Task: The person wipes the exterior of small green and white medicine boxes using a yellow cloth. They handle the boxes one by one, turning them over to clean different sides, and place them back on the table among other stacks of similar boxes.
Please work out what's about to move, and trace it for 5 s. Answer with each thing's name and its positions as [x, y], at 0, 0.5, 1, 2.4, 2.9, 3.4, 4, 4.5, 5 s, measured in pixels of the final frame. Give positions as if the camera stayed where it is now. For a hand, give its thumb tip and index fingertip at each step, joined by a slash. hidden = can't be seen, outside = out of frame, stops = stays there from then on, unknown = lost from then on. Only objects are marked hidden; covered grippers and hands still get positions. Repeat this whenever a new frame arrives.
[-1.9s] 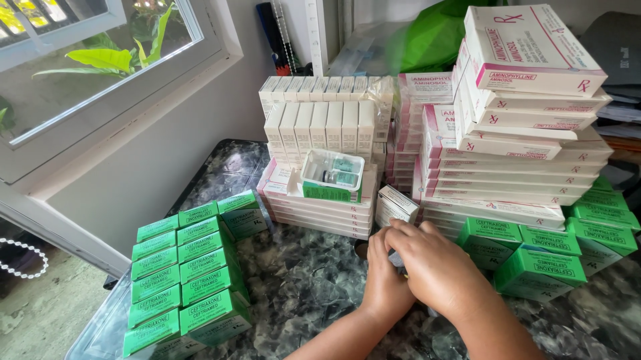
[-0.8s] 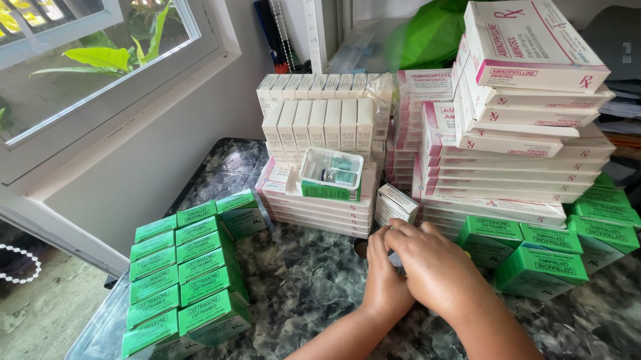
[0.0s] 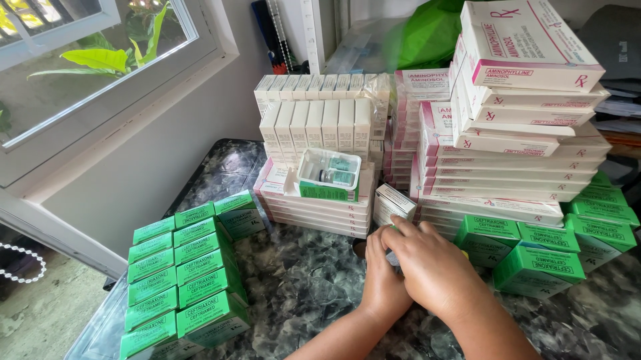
yellow and grey cloth: [394, 258] [394, 258] [396, 258] [395, 261] [392, 261] [390, 261] [390, 262] [416, 259] [412, 259]
green medicine box: hidden hidden hidden [394, 232] [391, 230] [390, 230] [390, 230] [389, 245] [390, 236]
left hand: [423, 265]/[390, 225] [424, 265]/[389, 225] [424, 266]/[389, 223] [423, 271]/[384, 226] [423, 270]/[384, 225] [423, 268]/[383, 225] [420, 268]/[385, 225] [416, 268]/[369, 223] [415, 271]/[369, 223]
right hand: [412, 261]/[388, 237] [413, 261]/[390, 236] [417, 262]/[394, 242] [410, 279]/[391, 243] [407, 274]/[386, 237] [406, 275]/[385, 236] [404, 276]/[384, 235] [415, 267]/[408, 231] [422, 246]/[404, 213]

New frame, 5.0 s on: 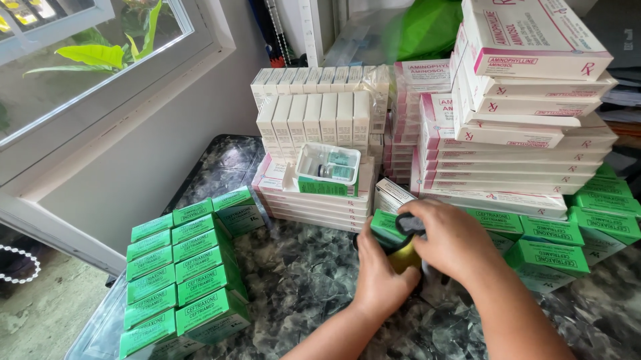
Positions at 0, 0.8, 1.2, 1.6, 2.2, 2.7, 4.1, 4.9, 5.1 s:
yellow and grey cloth: [411, 252] [437, 240] [451, 257] [445, 270] [451, 271] [451, 271] [434, 305] [461, 311] [461, 311]
green medicine box: [389, 230] [415, 228] [429, 224] [421, 225] [410, 223] [392, 229] [375, 234] stops
green medicine box: [495, 225] [495, 225] [495, 225] [495, 225] [479, 227] [432, 230] [424, 229] stops
left hand: [413, 265]/[367, 217] [420, 248]/[396, 214] [450, 286]/[421, 223] [432, 279]/[439, 226] [415, 260]/[427, 231] [373, 262]/[395, 244] [468, 286]/[461, 266] [550, 300]/[537, 223] [547, 288]/[533, 226]
right hand: [420, 239]/[403, 206] [452, 222]/[447, 205] [454, 204]/[460, 204] [434, 237]/[435, 225] [496, 237]/[481, 208] [443, 237]/[427, 211] [471, 266]/[459, 246] [532, 256]/[570, 214] [529, 256]/[565, 225]

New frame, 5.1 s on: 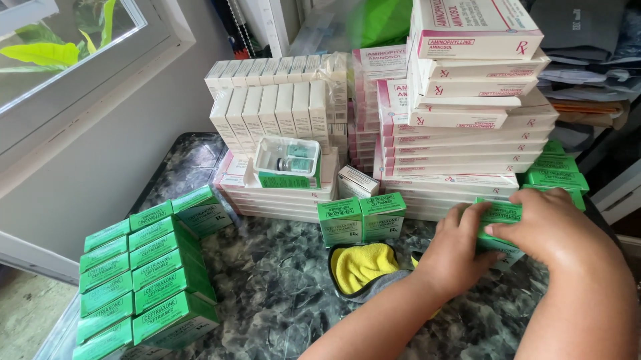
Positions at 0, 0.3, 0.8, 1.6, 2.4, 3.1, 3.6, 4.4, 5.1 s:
yellow and grey cloth: [377, 275] [377, 275] [377, 275] [377, 275] [356, 297] [332, 323] [329, 313] stops
green medicine box: [499, 212] [486, 214] [416, 226] [379, 230] stops
green medicine box: [498, 244] [486, 245] [417, 251] [383, 255] stops
white plastic tray: [287, 157] [287, 157] [287, 157] [287, 157] [282, 170] [303, 265] [302, 262] [310, 258] [311, 263]
small dark-capped glass vial: [294, 164] [294, 164] [294, 164] [294, 164] [294, 164] [294, 164] [294, 164] [291, 267] [291, 245]
left hand: [501, 259]/[486, 201] [485, 260]/[479, 202] [422, 272]/[408, 214] [356, 251]/[324, 202] [289, 187]/[261, 186] [289, 274]/[282, 268] [306, 289]/[291, 254] [308, 289]/[296, 252] [304, 249]/[299, 238]
right hand: [488, 230]/[520, 199] [480, 232]/[501, 196] [413, 250]/[422, 210] [390, 270]/[395, 225] [341, 299]/[335, 288] [355, 319]/[342, 318] [350, 297]/[336, 280] [337, 296]/[317, 258] [342, 291]/[323, 274]

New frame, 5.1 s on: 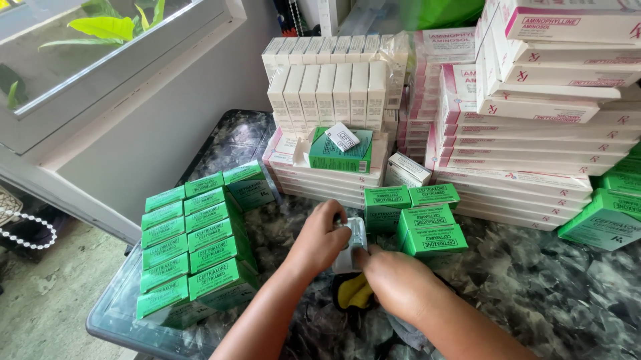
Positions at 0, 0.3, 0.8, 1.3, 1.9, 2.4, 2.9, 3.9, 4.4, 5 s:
clear glass ampoule: [356, 234] [357, 233] hidden hidden hidden hidden hidden [351, 237] [339, 234] [340, 226]
small dark-capped glass vial: [340, 224] hidden hidden hidden hidden hidden hidden [332, 227] [325, 223] [318, 220]
left hand: [347, 230]/[342, 218] [343, 236]/[355, 225] [343, 233]/[351, 228] [346, 238]/[347, 238] [348, 240]/[347, 240] [344, 241]/[347, 239] [344, 243]/[347, 240] [351, 237]/[356, 225] [341, 225]/[344, 210] [346, 225]/[341, 215]
right hand: [381, 276]/[362, 258] [385, 280]/[373, 265] [384, 280]/[368, 262] [385, 281]/[369, 265] [383, 279]/[368, 259] [382, 282]/[372, 266] [384, 280]/[371, 262] [388, 282]/[368, 251] [390, 280]/[366, 249] [362, 196]/[351, 190]

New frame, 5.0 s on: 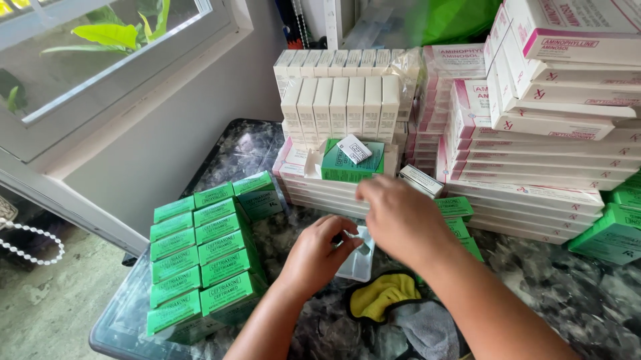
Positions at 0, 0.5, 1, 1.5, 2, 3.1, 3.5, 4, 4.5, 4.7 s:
yellow and grey cloth: [406, 315] [406, 315] [406, 315] [406, 315] [406, 315] [406, 315] [406, 315] [406, 315] [406, 315] [382, 311]
open green medicine box: [353, 161] [341, 165] [338, 165] [339, 177] [345, 183] [332, 141] stops
folded white leaflet: [355, 149] [348, 157] [353, 163] [355, 167] [358, 172] [348, 137] [374, 138] [382, 157] [386, 162] [386, 162]
clear glass ampoule: [361, 245] [347, 248] [343, 246] [345, 240] [337, 237] [340, 241] [342, 241] [344, 241] stops
small dark-capped glass vial: [339, 239] [333, 234] [327, 229] hidden hidden hidden hidden [324, 227] stops
left hand: [357, 241]/[352, 230] [353, 234]/[338, 229] [347, 225]/[333, 222] [336, 213]/[339, 213] [327, 211]/[331, 212] [336, 215]/[338, 208] [339, 216]/[340, 213] [345, 218]/[342, 218] stops
right hand: [373, 211]/[362, 204] [350, 185]/[345, 149] [338, 191]/[352, 154] [344, 176]/[362, 154] [347, 193]/[349, 148] [335, 146]/[346, 119] [349, 145]/[374, 125] [370, 166]/[383, 146] [366, 204]/[370, 198] [373, 302]/[376, 280]

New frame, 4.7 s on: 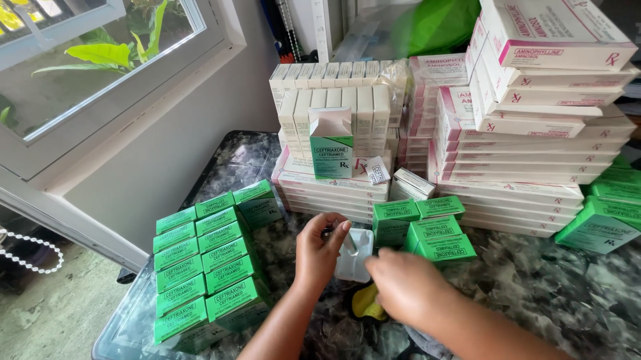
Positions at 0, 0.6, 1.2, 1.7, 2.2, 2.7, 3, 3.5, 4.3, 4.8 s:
yellow and grey cloth: [389, 308] [401, 240] [389, 223] [385, 233] [417, 209] [429, 198] [423, 205] [421, 218] [409, 222] [409, 222]
clear glass ampoule: [349, 242] [361, 218] hidden hidden hidden [412, 186] [396, 205] [391, 204] [382, 203] [381, 212]
small dark-capped glass vial: [327, 233] hidden hidden hidden [375, 200] [392, 206] [385, 206] [373, 206] [363, 208] [363, 214]
left hand: [349, 224]/[345, 222] [362, 191]/[361, 187] [368, 173]/[373, 168] [374, 178]/[373, 169] [399, 187]/[394, 176] [413, 206]/[405, 182] [397, 209]/[400, 179] [392, 209]/[401, 190] [389, 211]/[393, 203] [386, 219]/[388, 199]
right hand: [378, 302]/[379, 281] [402, 212]/[404, 198] [388, 192]/[388, 189] [387, 196]/[381, 171] [420, 179]/[413, 166] [437, 168]/[425, 161] [424, 175]/[418, 163] [425, 191]/[418, 173] [414, 184]/[411, 176] [418, 185]/[410, 181]

